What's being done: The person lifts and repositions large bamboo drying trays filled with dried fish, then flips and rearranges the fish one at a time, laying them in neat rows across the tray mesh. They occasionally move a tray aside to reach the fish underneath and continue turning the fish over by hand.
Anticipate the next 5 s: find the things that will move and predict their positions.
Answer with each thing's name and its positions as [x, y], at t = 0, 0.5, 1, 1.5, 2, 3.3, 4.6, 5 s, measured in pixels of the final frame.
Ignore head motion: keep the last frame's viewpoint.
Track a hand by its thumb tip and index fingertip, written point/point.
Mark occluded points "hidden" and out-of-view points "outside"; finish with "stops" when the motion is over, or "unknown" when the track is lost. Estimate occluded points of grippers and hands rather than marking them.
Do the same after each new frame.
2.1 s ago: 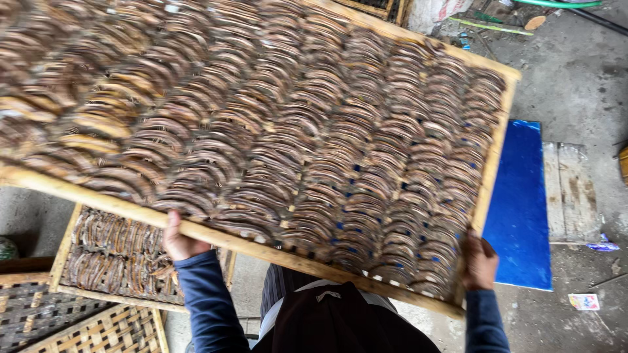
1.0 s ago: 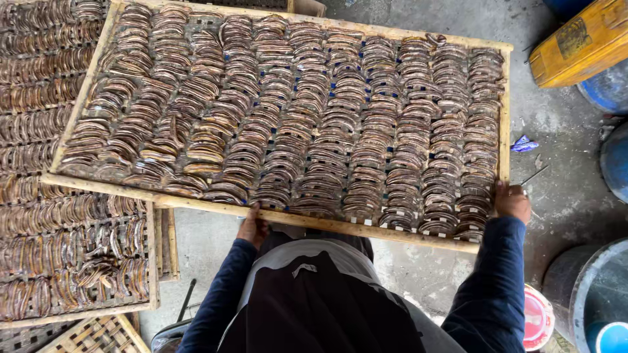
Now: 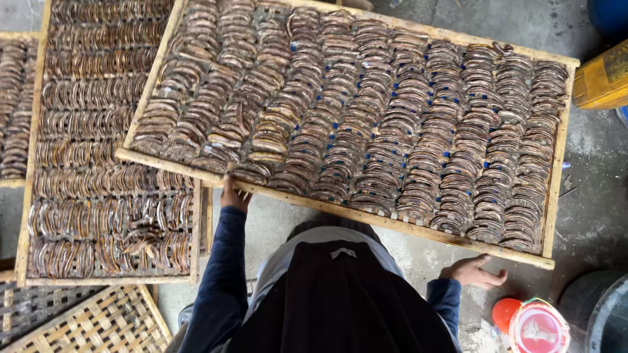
large bamboo tray of dried fish: [353, 123] [362, 121] [366, 126] [363, 127] [361, 128] [363, 131] [349, 128] [349, 128]
bunch of golden dried fish strips: [270, 145] [270, 145] [270, 145] [270, 145] [270, 145] [270, 145] [282, 135] [285, 144]
left hand: [226, 167]/[235, 168] [260, 197]/[266, 198] [270, 202]/[276, 207] [272, 201]/[270, 208] [277, 195]/[283, 199] [275, 197]/[281, 203] [306, 141]/[314, 117] [308, 150]/[311, 137]
right hand: [502, 247]/[522, 268] [515, 233]/[530, 235] [518, 224]/[541, 236] [525, 223]/[546, 233] [536, 218]/[551, 227] [542, 219]/[562, 237] [303, 145]/[300, 125] [303, 150]/[302, 137]

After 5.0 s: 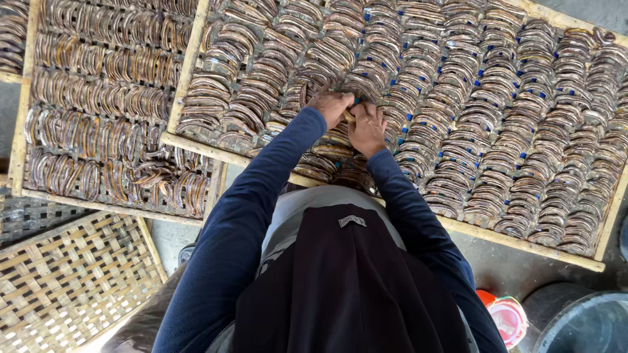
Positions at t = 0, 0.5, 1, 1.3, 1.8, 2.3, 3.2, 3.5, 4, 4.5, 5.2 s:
bunch of golden dried fish strips: [349, 114] [342, 129] [340, 142] [341, 150] [324, 127] [166, 176] [173, 174] stops
small bunch of yellow-brown dried fish: hidden hidden hidden hidden hidden hidden [325, 163] [319, 162] [323, 164] [325, 170] [225, 142]
left hand: [346, 117]/[352, 102] [336, 149]/[349, 108] [337, 154]/[344, 121] [335, 158]/[343, 136] [344, 133]/[339, 112] [183, 156]/[162, 157] [199, 147]/[182, 136] [261, 141]/[257, 133] [319, 172]/[322, 154] [320, 171]/[327, 160] [226, 148]/[224, 141]
right hand: [346, 117]/[348, 102] [333, 144]/[346, 106] [333, 154]/[343, 121] [338, 154]/[342, 134] [354, 134]/[365, 106] [404, 140]/[411, 130] [327, 174]/[330, 153] [326, 168]/[327, 150] [322, 171]/[325, 153] [320, 173]/[324, 158] [346, 141]/[345, 124]

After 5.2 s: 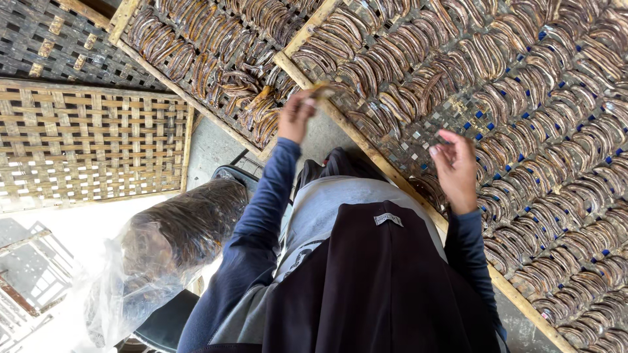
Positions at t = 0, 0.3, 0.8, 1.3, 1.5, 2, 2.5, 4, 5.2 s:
small bunch of yellow-brown dried fish: [320, 92] [234, 82] [235, 88] [234, 88] [234, 88] [234, 88] [234, 88] hidden hidden
yellow dried fish pieces: hidden hidden hidden [395, 108] [395, 108] [399, 118] [396, 85] [234, 88] [234, 88]
left hand: [314, 98]/[315, 90] [236, 72]/[228, 65] [255, 94]/[233, 82] [357, 108]/[365, 91] [386, 118]/[408, 97] [391, 129]/[404, 113] [401, 98]/[407, 90] [394, 105]/[396, 88] [352, 98]/[354, 83]
right hand: [432, 149]/[441, 132] [445, 163]/[451, 151] [430, 166]/[438, 155] [401, 127]/[409, 111] [395, 130]/[405, 111] [393, 128]/[403, 116] [413, 92]/[423, 81] [431, 108]/[429, 98] [412, 107]/[416, 94]

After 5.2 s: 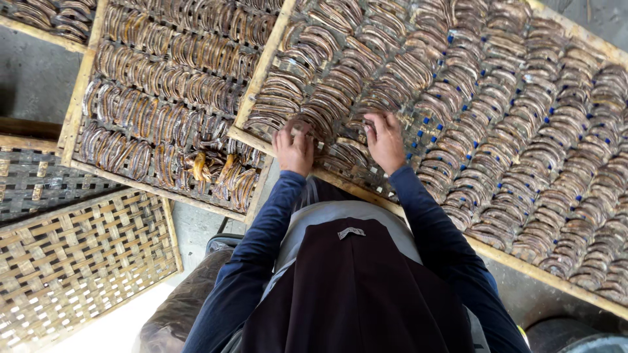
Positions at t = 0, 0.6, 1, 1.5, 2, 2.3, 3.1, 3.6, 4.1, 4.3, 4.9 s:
straight brown dried fish strip: [365, 49] [357, 49] [366, 50] [303, 164] [214, 158] stops
curved brown dried fish strip: hidden hidden hidden hidden [316, 114] [316, 111] [210, 152] [219, 146] stops
thin tan dried fish strip: hidden hidden hidden hidden hidden hidden [342, 91] [335, 92] [358, 121] [361, 115] [351, 129]
left hand: [311, 135]/[308, 122] [288, 178]/[281, 167] [294, 171]/[289, 162] [279, 158]/[282, 152] [201, 152]/[188, 151] [245, 151]/[241, 147] [196, 141]/[179, 141] [301, 146]/[296, 139] [343, 143]/[340, 137] [347, 144]/[345, 139] [345, 137]/[342, 124]
right hand: [366, 126]/[366, 114] [362, 53]/[365, 42] [365, 53]/[368, 40] [320, 166]/[316, 156] [317, 121]/[317, 111] [322, 112]/[321, 100] [335, 99]/[340, 81] [342, 91]/[344, 87] [365, 126]/[370, 123] [369, 124]/[375, 122] [362, 130]/[359, 124]

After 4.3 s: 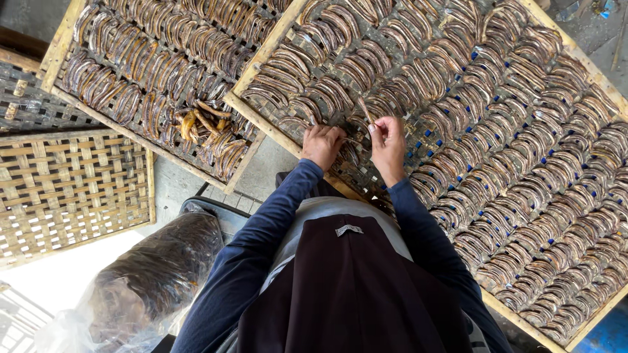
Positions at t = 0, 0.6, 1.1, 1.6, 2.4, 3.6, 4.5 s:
thin tan dried fish strip: [366, 112] [352, 123] [346, 125] [346, 125] hidden hidden hidden
dark dried fish strip: hidden hidden hidden hidden hidden [312, 19] [290, 105]
left hand: [345, 138]/[344, 133] [345, 130]/[344, 116] [306, 162]/[306, 154] [298, 174]/[299, 167] [325, 106]/[325, 96] [313, 16]/[312, 3] [288, 106]/[288, 100]
right hand: [371, 123]/[377, 122] [363, 127]/[361, 120] [350, 69]/[353, 57] [343, 70]/[347, 53] [346, 134]/[347, 117] [387, 106]/[392, 101] [413, 28]/[422, 15]

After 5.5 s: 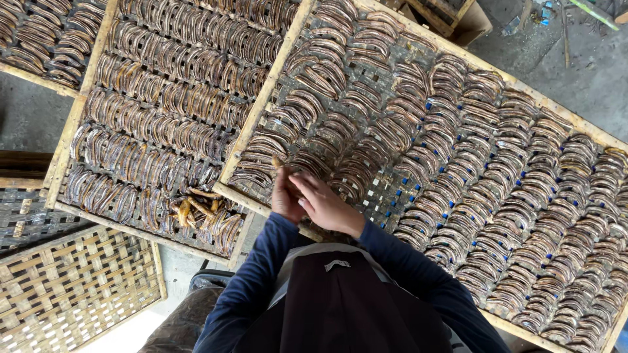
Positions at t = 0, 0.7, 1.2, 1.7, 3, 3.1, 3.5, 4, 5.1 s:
large bamboo tray of dried fish: [442, 181] [442, 181] [442, 181] [442, 181] [442, 181] [442, 181] [442, 181] [442, 181] [453, 173]
short golden dried fish piece: [279, 165] [186, 205] [193, 205] [194, 204] hidden hidden hidden hidden hidden
left hand: [280, 169]/[292, 170] [196, 184]/[170, 202] [200, 191]/[181, 190] [255, 170]/[260, 164] [231, 167]/[221, 158] [296, 179]/[293, 162] [378, 213]/[381, 190] [381, 211]/[385, 189] [219, 168]/[196, 171]
right hand: [301, 200]/[294, 177] [321, 85]/[327, 66] [324, 93]/[319, 79] [280, 205]/[271, 187] [369, 219]/[389, 199] [369, 221]/[384, 199] [387, 244]/[390, 221] [393, 242]/[396, 217] [519, 320]/[524, 336]

